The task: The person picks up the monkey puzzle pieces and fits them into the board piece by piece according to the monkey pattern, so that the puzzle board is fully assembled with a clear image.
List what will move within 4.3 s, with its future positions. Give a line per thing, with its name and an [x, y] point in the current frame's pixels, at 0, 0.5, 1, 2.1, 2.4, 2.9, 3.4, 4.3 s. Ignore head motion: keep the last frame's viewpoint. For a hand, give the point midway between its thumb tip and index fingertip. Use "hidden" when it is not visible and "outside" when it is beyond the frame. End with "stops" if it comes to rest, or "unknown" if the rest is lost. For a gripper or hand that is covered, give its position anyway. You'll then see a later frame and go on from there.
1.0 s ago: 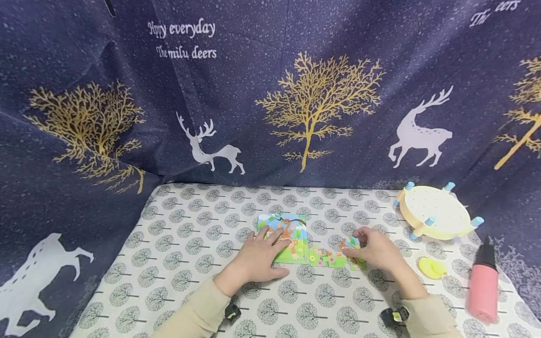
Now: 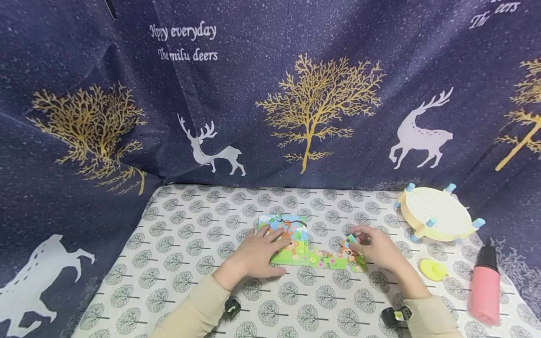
blue, green and brown puzzle piece: [349, 244] [342, 242] [318, 238] [300, 235] stops
left hand: [289, 254] [286, 252] [284, 252] [286, 252] [289, 252] [292, 252] [288, 251] [271, 251]
right hand: [348, 240] [346, 236] [321, 232] [301, 235] [306, 235] [318, 259] stops

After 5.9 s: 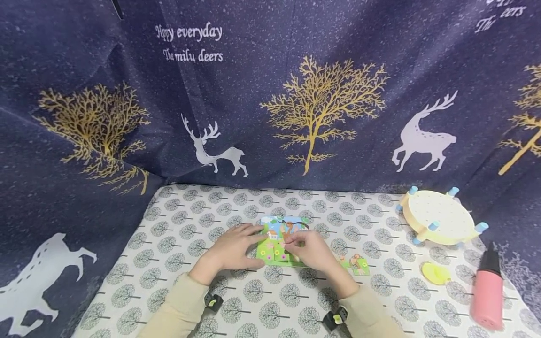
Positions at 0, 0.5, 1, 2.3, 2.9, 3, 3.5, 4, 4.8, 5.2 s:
green puzzle piece with yellow flower: [281, 251] [269, 247] [270, 251] [266, 257] stops
green puzzle piece with pink flower: [342, 262] [342, 262] [342, 262] [342, 262] [338, 263] [338, 263] [337, 265] [327, 257] [288, 252] [282, 252]
left hand: [265, 249] [267, 242] [268, 241] [274, 238] stops
right hand: [284, 247] [272, 249] [280, 242] [339, 268] [342, 269] [342, 269] [342, 265] [332, 255] [292, 250] [285, 249]

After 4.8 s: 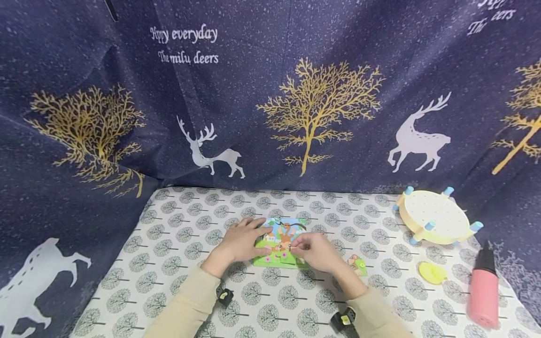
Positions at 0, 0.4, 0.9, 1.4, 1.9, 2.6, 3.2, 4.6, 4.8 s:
green and brown corner puzzle piece: [358, 265] [358, 265] [358, 265] [358, 265] [358, 265] [358, 265] [358, 265] [302, 252] [298, 251]
left hand: [271, 240] [271, 240] [271, 240] [275, 240] [278, 239] [285, 242] [289, 242] stops
right hand: [290, 251] [283, 250] [288, 250] [307, 247] [336, 247] [358, 267] [361, 267] [307, 251] [304, 251]

